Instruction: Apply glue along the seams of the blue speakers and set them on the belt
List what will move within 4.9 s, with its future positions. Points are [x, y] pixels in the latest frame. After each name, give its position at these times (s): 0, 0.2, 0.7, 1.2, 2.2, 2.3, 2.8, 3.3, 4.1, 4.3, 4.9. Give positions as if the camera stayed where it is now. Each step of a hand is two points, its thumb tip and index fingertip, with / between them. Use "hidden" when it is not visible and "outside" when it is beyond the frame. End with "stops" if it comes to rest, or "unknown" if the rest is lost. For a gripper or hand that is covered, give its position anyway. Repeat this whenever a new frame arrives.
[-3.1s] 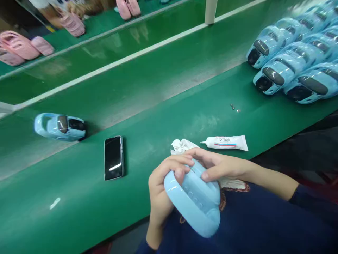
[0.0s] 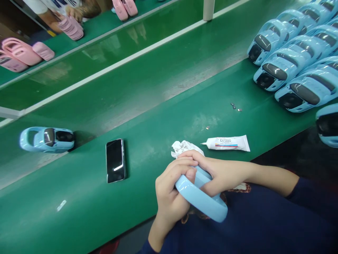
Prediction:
light blue speaker with handle: [201, 192] [201, 192] [201, 190] [202, 189] [201, 190] [201, 190] [201, 185] [203, 188] [201, 186] [201, 184] [158, 193]
left hand: [193, 171]/[199, 173] [193, 172]/[200, 174] [194, 169]/[200, 170] [193, 168]/[200, 170] [193, 168]/[199, 169] [193, 168]/[200, 169] [194, 166]/[195, 168] [197, 177]/[199, 170] [192, 172]/[186, 172] [195, 169]/[187, 172] [146, 200]/[152, 194]
right hand: [198, 202]/[178, 158] [198, 201]/[177, 159] [200, 198]/[178, 158] [200, 197]/[179, 154] [199, 196]/[177, 155] [199, 196]/[178, 155] [199, 181]/[177, 157] [198, 183]/[179, 158] [194, 179]/[180, 160] [193, 179]/[179, 160] [231, 145]/[221, 155]

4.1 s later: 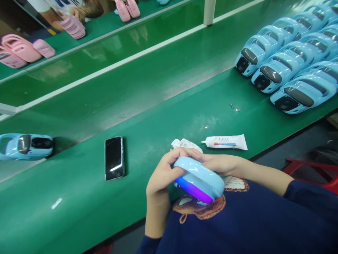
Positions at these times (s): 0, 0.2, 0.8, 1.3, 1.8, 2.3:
light blue speaker with handle: [199, 181] [199, 180] [157, 189] [154, 188] [149, 177] [170, 186]
white glue tube: [226, 142] [226, 142] [225, 142] [244, 136] [237, 123] [235, 182]
left hand: [191, 167]/[185, 168] [194, 164]/[186, 167] [145, 195]/[151, 189] [144, 184]/[145, 171] [138, 187]/[136, 192] [139, 189]/[144, 193]
right hand: [193, 175]/[179, 157] [192, 175]/[178, 157] [229, 144]/[220, 154] [243, 136]/[231, 140] [242, 131]/[227, 126] [220, 197]/[214, 162]

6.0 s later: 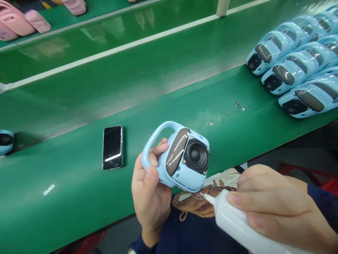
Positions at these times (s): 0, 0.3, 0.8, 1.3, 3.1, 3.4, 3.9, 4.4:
light blue speaker with handle: [181, 157] [181, 158] [180, 157] [184, 144] [130, 78] [125, 79] stops
light blue speaker with handle: hidden hidden hidden [243, 64] [243, 64] [243, 64] [236, 67] [207, 143]
white glue tube: hidden [250, 229] [267, 219] [288, 207] [231, 139] [233, 140] stops
left hand: [147, 165]/[158, 159] [143, 167]/[154, 160] [138, 164]/[154, 158] [136, 141]/[148, 147] [134, 83]/[126, 79] [144, 111]/[128, 99] [159, 141]/[168, 125] [189, 122]/[195, 122]

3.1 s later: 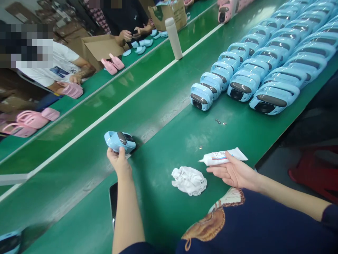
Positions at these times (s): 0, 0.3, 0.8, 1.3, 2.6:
light blue speaker with handle: [201, 97] [201, 97] [200, 98] [186, 190] outside
left hand: [125, 141]/[119, 139] [138, 163]/[123, 157] [152, 195]/[153, 181] [169, 171]/[177, 166] outside/[172, 251]
right hand: [222, 154]/[210, 165] [219, 159]/[222, 175] [203, 96]/[206, 93] [191, 179]/[191, 171] [194, 250]/[179, 222]

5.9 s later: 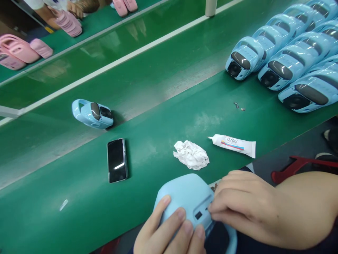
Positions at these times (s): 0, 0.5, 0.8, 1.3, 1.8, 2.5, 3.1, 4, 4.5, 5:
light blue speaker with handle: [189, 210] [195, 209] [199, 209] [200, 207] [201, 207] [201, 209] [201, 210] [209, 216] [209, 218] [207, 221]
right hand: [216, 213]/[214, 214] [213, 223]/[195, 189] [213, 236]/[176, 171] [212, 229]/[177, 170] [212, 226]/[178, 170] [212, 227]/[178, 171] [211, 230]/[178, 172] [177, 201]/[167, 193] [176, 201]/[174, 201] [175, 203]/[173, 205]

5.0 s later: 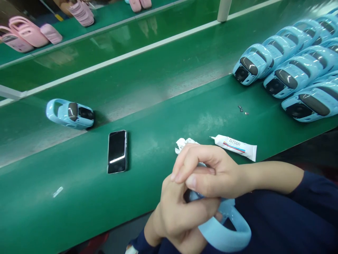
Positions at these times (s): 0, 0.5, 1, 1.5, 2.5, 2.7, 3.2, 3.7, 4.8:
light blue speaker with handle: [214, 210] [217, 210] [209, 204] [205, 204] [214, 206] [219, 201] [229, 190] [230, 191] [222, 177]
tiny memory card: hidden hidden hidden hidden hidden hidden [257, 169] [245, 117] [257, 115]
left hand: [210, 205]/[212, 210] [218, 204]/[220, 211] [204, 211]/[210, 199] [189, 214]/[199, 201] [207, 225]/[207, 213] [205, 215]/[209, 202] [222, 195]/[220, 188] [221, 194]/[222, 187] [200, 193]/[199, 168]
right hand: [184, 189]/[183, 190] [195, 199]/[176, 181] [202, 183]/[184, 153] [212, 208]/[182, 157] [230, 221]/[193, 168] [232, 194]/[221, 173] [234, 182]/[235, 182] [243, 118]/[246, 119] [222, 174]/[197, 149]

